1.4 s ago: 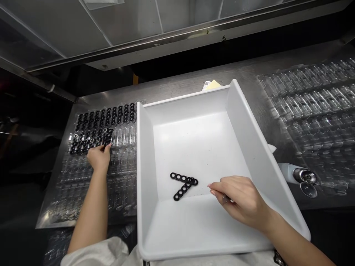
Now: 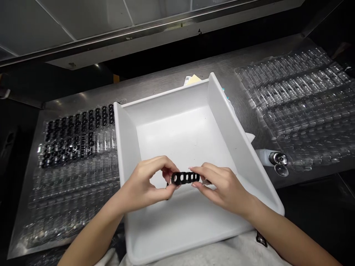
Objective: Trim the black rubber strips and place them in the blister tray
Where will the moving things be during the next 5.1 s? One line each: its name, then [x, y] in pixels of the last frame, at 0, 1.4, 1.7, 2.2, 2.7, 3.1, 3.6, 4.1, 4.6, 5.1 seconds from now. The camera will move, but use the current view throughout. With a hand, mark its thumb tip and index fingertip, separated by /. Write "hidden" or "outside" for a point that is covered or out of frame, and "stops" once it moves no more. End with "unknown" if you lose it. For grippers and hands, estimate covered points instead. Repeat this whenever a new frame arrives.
black rubber strip with five holes: [185, 178] [180, 177] [88, 143] [92, 142] [97, 141] [97, 141] [97, 141] [97, 141] [97, 141] hidden
black rubber strip with five holes: [166, 185] [166, 185] [166, 185] [166, 185] [166, 185] [168, 190] [187, 173] [198, 176] [180, 175] [47, 146]
small metal trimming blade: [205, 180] [221, 175] [220, 174] [219, 173] [219, 174] [220, 174] [223, 170] [245, 188] [236, 184] [216, 183]
left hand: [173, 181]/[178, 176] [160, 182]/[158, 187] [83, 157]/[81, 159] [91, 148]/[90, 151] [96, 143]/[90, 141] [172, 182]/[174, 169] [167, 162]/[173, 158] [167, 172]/[172, 164] [164, 179]/[168, 167] [51, 144]/[38, 128]
right hand: [195, 182]/[190, 171] [203, 177]/[200, 177] [203, 172]/[199, 175] [200, 171]/[198, 177] [200, 171]/[198, 177] [202, 171]/[200, 177] [202, 175]/[201, 165] [212, 200]/[210, 181] [207, 187]/[205, 182] [196, 183]/[196, 188]

